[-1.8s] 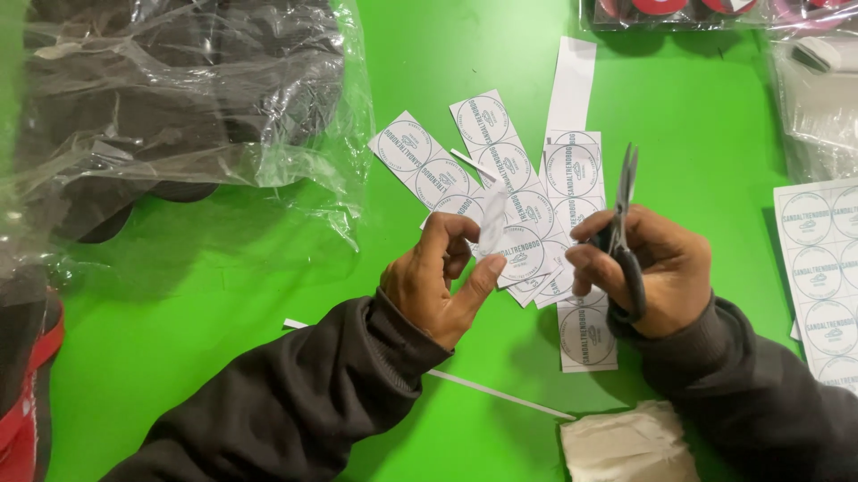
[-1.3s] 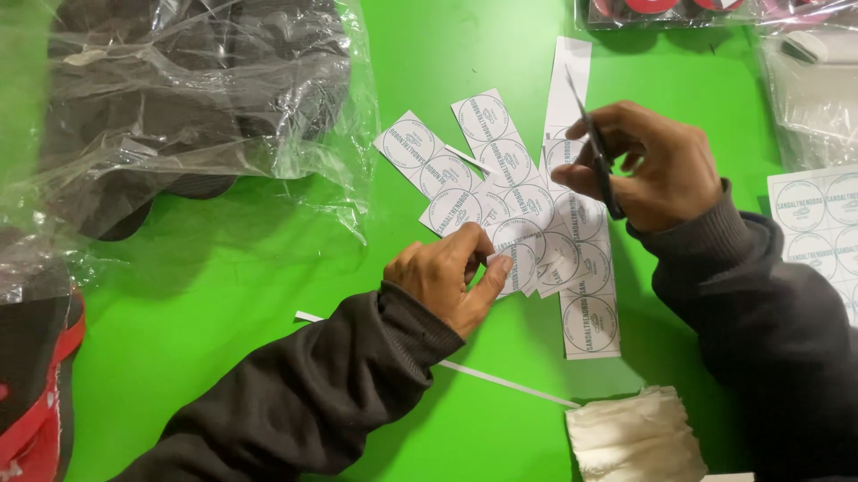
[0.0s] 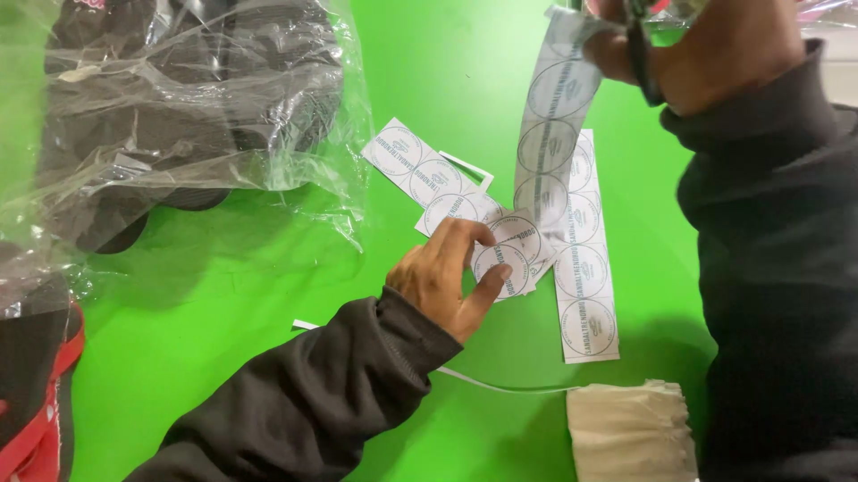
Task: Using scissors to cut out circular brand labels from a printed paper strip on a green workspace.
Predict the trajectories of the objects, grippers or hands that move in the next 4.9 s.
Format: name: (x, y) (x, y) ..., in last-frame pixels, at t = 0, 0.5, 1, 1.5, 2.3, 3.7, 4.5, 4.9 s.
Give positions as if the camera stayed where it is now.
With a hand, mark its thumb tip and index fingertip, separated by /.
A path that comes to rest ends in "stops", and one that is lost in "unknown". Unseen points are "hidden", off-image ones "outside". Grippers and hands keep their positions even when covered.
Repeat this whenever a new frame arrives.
black-handled scissors: hidden outside (806, 75) (778, 100) outside (543, 298) (533, 296) (532, 295)
paper strip of round labels: hidden (627, 123) (571, 144) (555, 119) (550, 202) (445, 267) (434, 267) (437, 266)
left hand: (503, 267)/(485, 247) (503, 266)/(430, 184) (442, 216)/(451, 204) (495, 314)/(473, 197) (518, 334)/(507, 244) (491, 263)/(483, 285) (480, 263)/(443, 301) (479, 261)/(442, 302)

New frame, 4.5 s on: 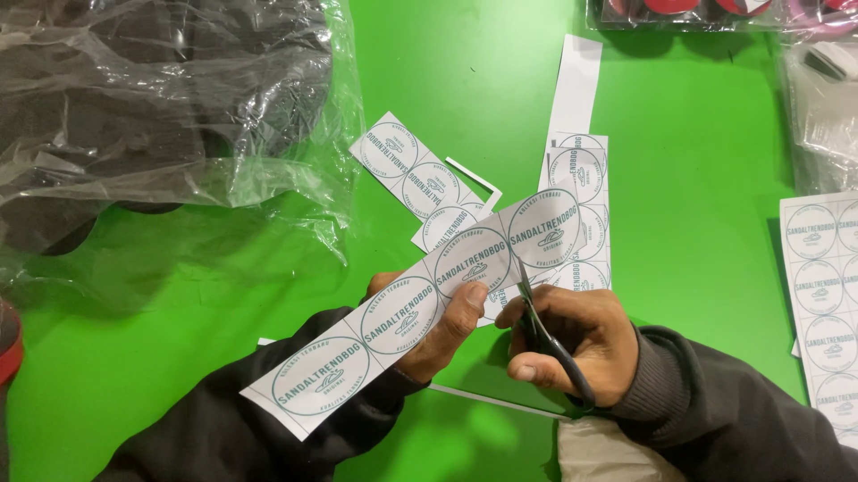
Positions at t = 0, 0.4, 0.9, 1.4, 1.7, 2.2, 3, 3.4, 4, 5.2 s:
paper strip of round labels: (429, 288) (432, 287) (432, 288) (434, 288) (433, 286) (433, 286) (442, 290) (443, 291) (443, 290) (454, 298)
left hand: (480, 283)/(436, 323) (479, 282)/(435, 324) (480, 286)/(439, 323) (479, 287)/(440, 309) (477, 286)/(457, 310) (473, 294)/(481, 292) (487, 290)/(448, 323) (488, 293)/(456, 322) (488, 292)/(464, 319) (498, 305)/(463, 333)
right hand: (514, 368)/(506, 330) (515, 370)/(507, 330) (515, 368)/(507, 330) (511, 359)/(511, 333) (511, 356)/(513, 333) (510, 355)/(514, 334) (516, 356)/(514, 329) (516, 355)/(514, 328) (513, 353)/(515, 329) (520, 351)/(514, 316)

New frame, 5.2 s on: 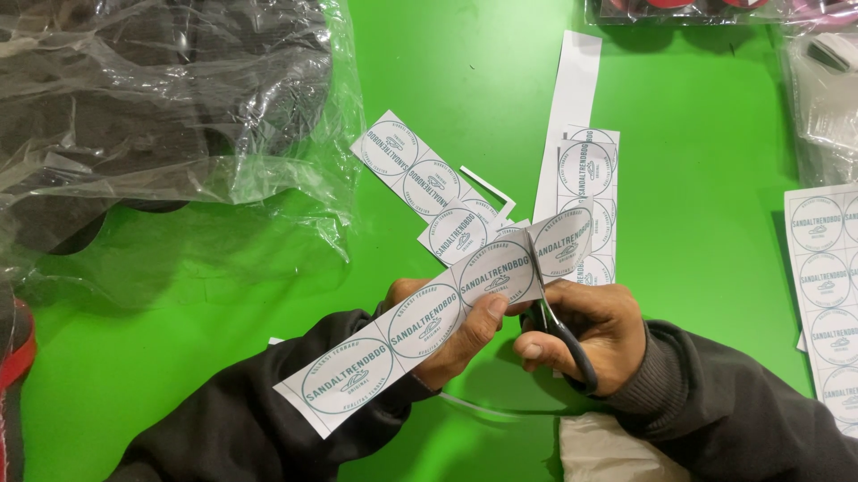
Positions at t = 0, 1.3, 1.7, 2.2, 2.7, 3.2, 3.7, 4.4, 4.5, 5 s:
black-handled scissors: (547, 309) (549, 308) (551, 307) (580, 282) (549, 304) (522, 329) stops
paper strip of round labels: (453, 295) (457, 295) (427, 320) (442, 312) (428, 254) (446, 265) (455, 271) stops
single square-cut brand label: (562, 240) (559, 238) (540, 246) (540, 246) (540, 246) hidden hidden hidden hidden hidden
left hand: (496, 300)/(463, 329) (499, 299)/(466, 329) (500, 300)/(495, 319) (507, 301)/(519, 286) (455, 269)/(467, 296) (474, 275)/(480, 304) (484, 286)/(492, 281) (482, 283)/(464, 312) (482, 284)/(471, 307) (481, 283)/(461, 316)
right hand: (520, 346)/(514, 312) (519, 341)/(523, 322) (519, 338)/(519, 313) (542, 297)/(545, 293) (525, 345)/(514, 308) (500, 375)/(498, 340) (498, 375)/(497, 336) (500, 374)/(499, 339) stops

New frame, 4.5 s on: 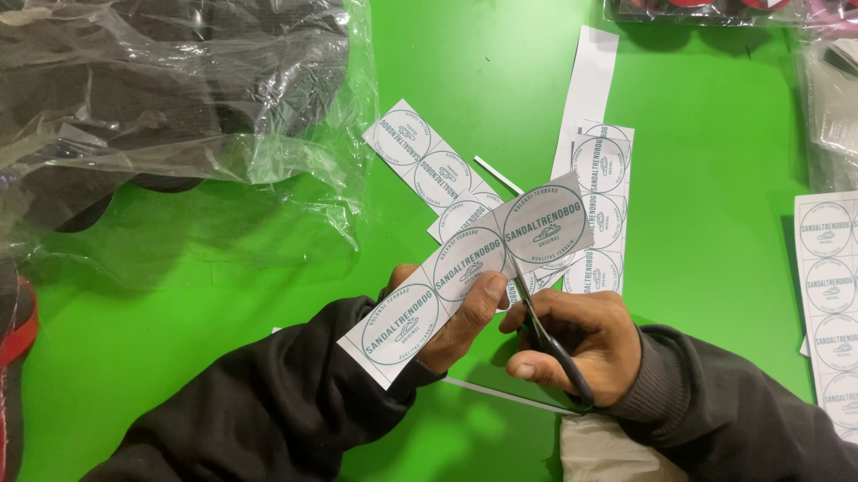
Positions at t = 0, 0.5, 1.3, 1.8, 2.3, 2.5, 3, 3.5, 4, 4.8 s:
black-handled scissors: (534, 323) (535, 322) (537, 319) (543, 320) (544, 318) (543, 316) (544, 315) (549, 316) stops
paper strip of round labels: (468, 266) (469, 265) (467, 259) (478, 266) (480, 268) (479, 267) (480, 268) (491, 274) stops
left hand: (496, 277)/(483, 301) (495, 276)/(473, 309) (509, 293)/(536, 240) (495, 288)/(496, 318) (494, 283)/(495, 312) (494, 283)/(495, 311) (493, 287)/(491, 305) (501, 290)/(482, 321) (502, 287)/(498, 319) (509, 295)/(479, 329)
right hand: (510, 367)/(510, 334) (511, 362)/(512, 335) (510, 358)/(519, 338) (516, 360)/(517, 333) (517, 358)/(520, 334) (517, 357)/(522, 335) (516, 357)/(523, 336) (517, 353)/(520, 330) stops

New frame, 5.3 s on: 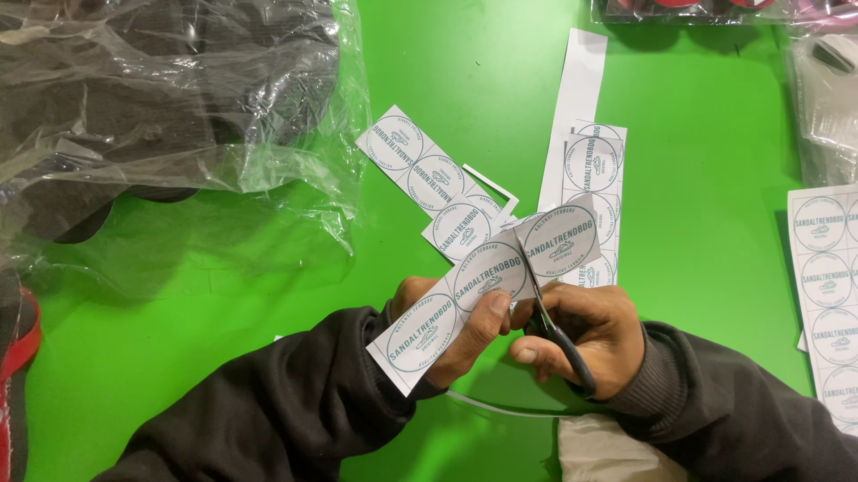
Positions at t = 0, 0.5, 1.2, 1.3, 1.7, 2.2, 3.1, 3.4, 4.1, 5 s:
black-handled scissors: (544, 315) (542, 313) (548, 314) (548, 314) (548, 313) (547, 312) (547, 311) (547, 310) (548, 310) (589, 274)
paper strip of round labels: (487, 278) (486, 277) (493, 280) (493, 280) (493, 281) (494, 281) (494, 280) (491, 281) (463, 306) (482, 274)
single square-cut brand label: hidden hidden hidden hidden hidden hidden hidden (552, 239) (552, 239) (534, 225)
left hand: (499, 297)/(465, 328) (498, 294)/(461, 328) (503, 300)/(463, 329) (503, 300)/(469, 328) (504, 301)/(475, 328) (503, 302)/(476, 327) (505, 302)/(477, 327) (506, 301)/(470, 328) (505, 301)/(472, 327) (510, 281)/(499, 319)
right hand: (515, 350)/(519, 329) (514, 350)/(518, 329) (517, 345)/(529, 335) (517, 346)/(527, 333) (517, 346)/(526, 333) (517, 344)/(529, 333) (517, 343)/(524, 332) (518, 344)/(525, 333) (520, 343)/(525, 333) (548, 292)/(549, 290)

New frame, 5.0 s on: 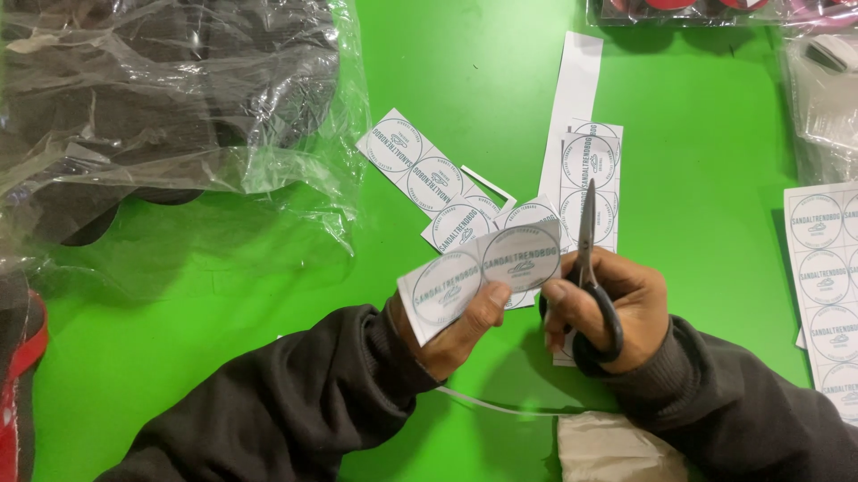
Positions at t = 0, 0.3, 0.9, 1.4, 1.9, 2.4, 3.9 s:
black-handled scissors: (586, 272) (600, 261) (523, 325) (521, 325) (522, 325) (522, 321) (528, 317)
paper strip of round labels: (480, 272) (490, 252) (483, 243) (490, 251) (491, 252) (491, 251) (496, 247)
left hand: (507, 279)/(497, 316) (478, 266)/(483, 307) (473, 271)/(485, 296) (484, 282)/(496, 299) (483, 283)/(496, 304) (484, 283)/(497, 291) (461, 267)/(466, 307)
right hand: (546, 289)/(546, 287) (560, 273)/(557, 270) (500, 370)/(502, 338) (500, 371)/(503, 338) (502, 372)/(504, 338) (503, 366)/(509, 340) (502, 357)/(508, 334)

